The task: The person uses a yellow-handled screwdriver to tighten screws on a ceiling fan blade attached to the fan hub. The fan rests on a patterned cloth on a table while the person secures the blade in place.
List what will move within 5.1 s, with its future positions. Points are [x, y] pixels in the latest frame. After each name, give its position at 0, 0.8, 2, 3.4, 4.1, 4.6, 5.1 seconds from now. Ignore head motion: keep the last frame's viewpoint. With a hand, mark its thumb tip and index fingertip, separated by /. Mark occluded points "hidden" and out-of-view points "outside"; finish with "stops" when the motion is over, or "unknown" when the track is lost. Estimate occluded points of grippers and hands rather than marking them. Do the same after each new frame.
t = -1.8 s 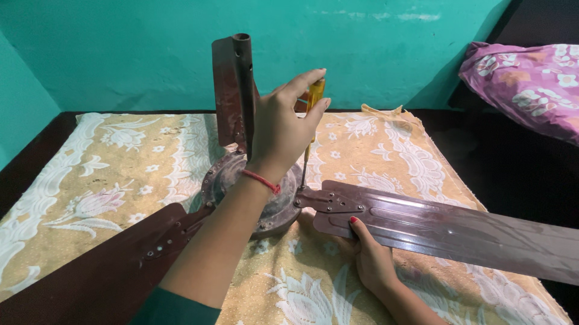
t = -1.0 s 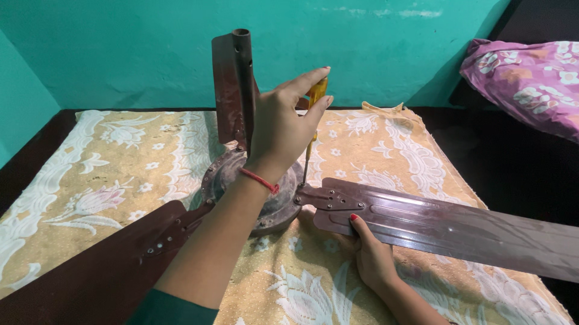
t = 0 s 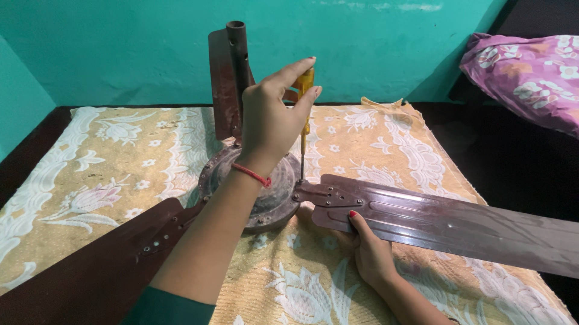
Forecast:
yellow-handled screwdriver: [306, 121] [309, 121] [309, 124] [311, 109] [308, 110] [308, 113] [306, 115]
left hand: [318, 88]/[314, 56] [331, 94]/[328, 62] [328, 93]/[325, 61] [331, 85]/[325, 62] [324, 80]/[326, 52] [321, 83]/[323, 59] [319, 83]/[318, 59]

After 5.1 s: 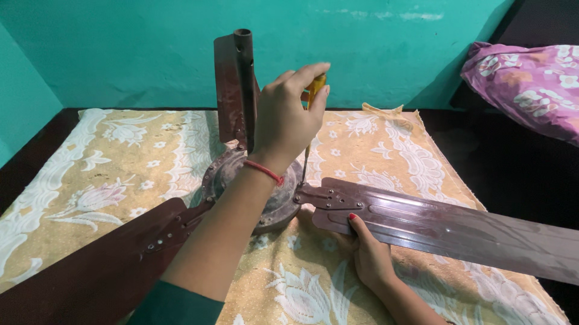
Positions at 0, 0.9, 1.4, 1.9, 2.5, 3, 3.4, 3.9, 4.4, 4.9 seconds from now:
left hand: [325, 89]/[325, 66] [329, 92]/[328, 70] [329, 92]/[328, 72] [331, 86]/[326, 66] [325, 86]/[323, 67] [329, 98]/[327, 68] [331, 99]/[325, 71] [341, 96]/[334, 70] [333, 97]/[327, 65] [334, 100]/[334, 68]

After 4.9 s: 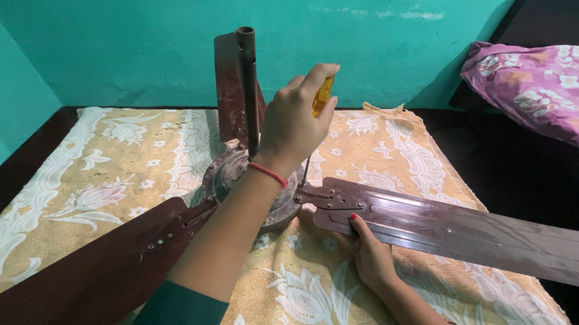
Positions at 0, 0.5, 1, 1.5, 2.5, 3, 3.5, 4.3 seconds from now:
left hand: [334, 99]/[334, 67] [331, 96]/[334, 62] [332, 93]/[333, 62] [336, 89]/[332, 67] [335, 95]/[328, 69] [334, 93]/[327, 65] [331, 93]/[332, 55] [336, 91]/[331, 65]

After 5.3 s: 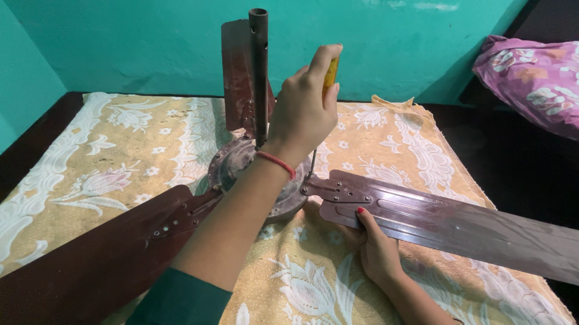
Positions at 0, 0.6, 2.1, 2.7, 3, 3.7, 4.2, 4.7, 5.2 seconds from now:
yellow-handled screwdriver: [326, 101] [341, 93] [353, 104] [331, 116] [327, 108] [293, 113] [290, 116] [280, 107] [288, 115]
left hand: [337, 85]/[337, 48] [349, 90]/[358, 52] [366, 103]/[380, 59] [347, 99]/[345, 56] [341, 91]/[336, 48] [303, 112]/[283, 76] [302, 109]/[284, 71] [291, 105]/[275, 64] [301, 117]/[294, 62]
right hand: [362, 212]/[353, 207] [362, 212]/[353, 206] [363, 212]/[356, 206] [364, 214]/[354, 207] [364, 212]/[354, 207] [332, 235]/[326, 239] [352, 227]/[344, 227] [325, 173]/[325, 165] [332, 165]/[339, 161]

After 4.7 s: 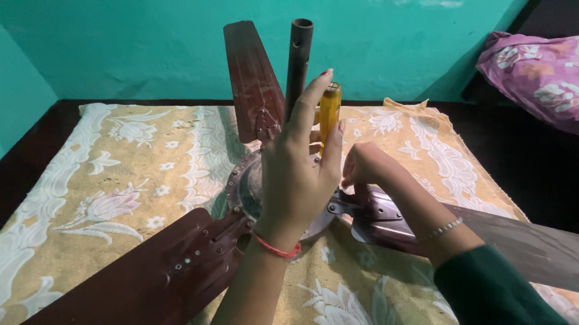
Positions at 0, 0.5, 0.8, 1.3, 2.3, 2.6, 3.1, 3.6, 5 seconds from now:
yellow-handled screwdriver: [328, 126] [338, 136] [269, 137] [11, 126] [36, 143] [32, 137] [58, 112] [212, 122] [352, 151]
small dark screw: [345, 183] [354, 189] [363, 194] [183, 194] hidden hidden hidden hidden [157, 192]
left hand: [339, 123]/[326, 76] [353, 137]/[350, 73] [286, 143]/[279, 108] [40, 134]/outside [49, 146]/[18, 123] [49, 143]/[7, 110] [79, 111]/[29, 71] [225, 124]/[203, 75] [363, 158]/[357, 101]
right hand: [347, 183]/[346, 174] [354, 174]/[361, 169] [373, 202]/[369, 190] [196, 201]/[189, 191] [182, 181]/[167, 181] [190, 182]/[175, 159] [340, 224]/[347, 176] [377, 263]/[380, 197] [509, 235]/outside

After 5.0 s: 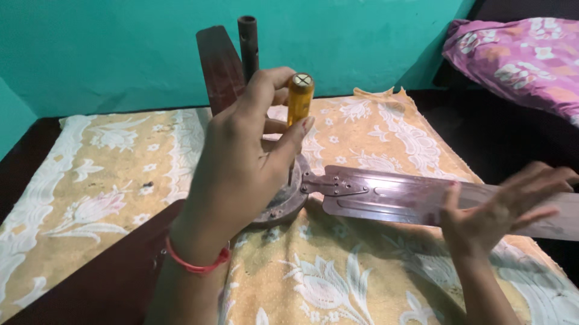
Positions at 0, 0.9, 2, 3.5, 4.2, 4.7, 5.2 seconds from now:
left hand: [307, 118]/[296, 72] [298, 112]/[280, 78] [307, 114]/[289, 84] [315, 118]/[297, 68] [315, 117]/[296, 67] [312, 119]/[294, 70] [315, 120]/[301, 69]
right hand: [461, 191]/[534, 174] [369, 201]/[356, 200] [361, 195]/[349, 193] [357, 197]/[345, 195] stops

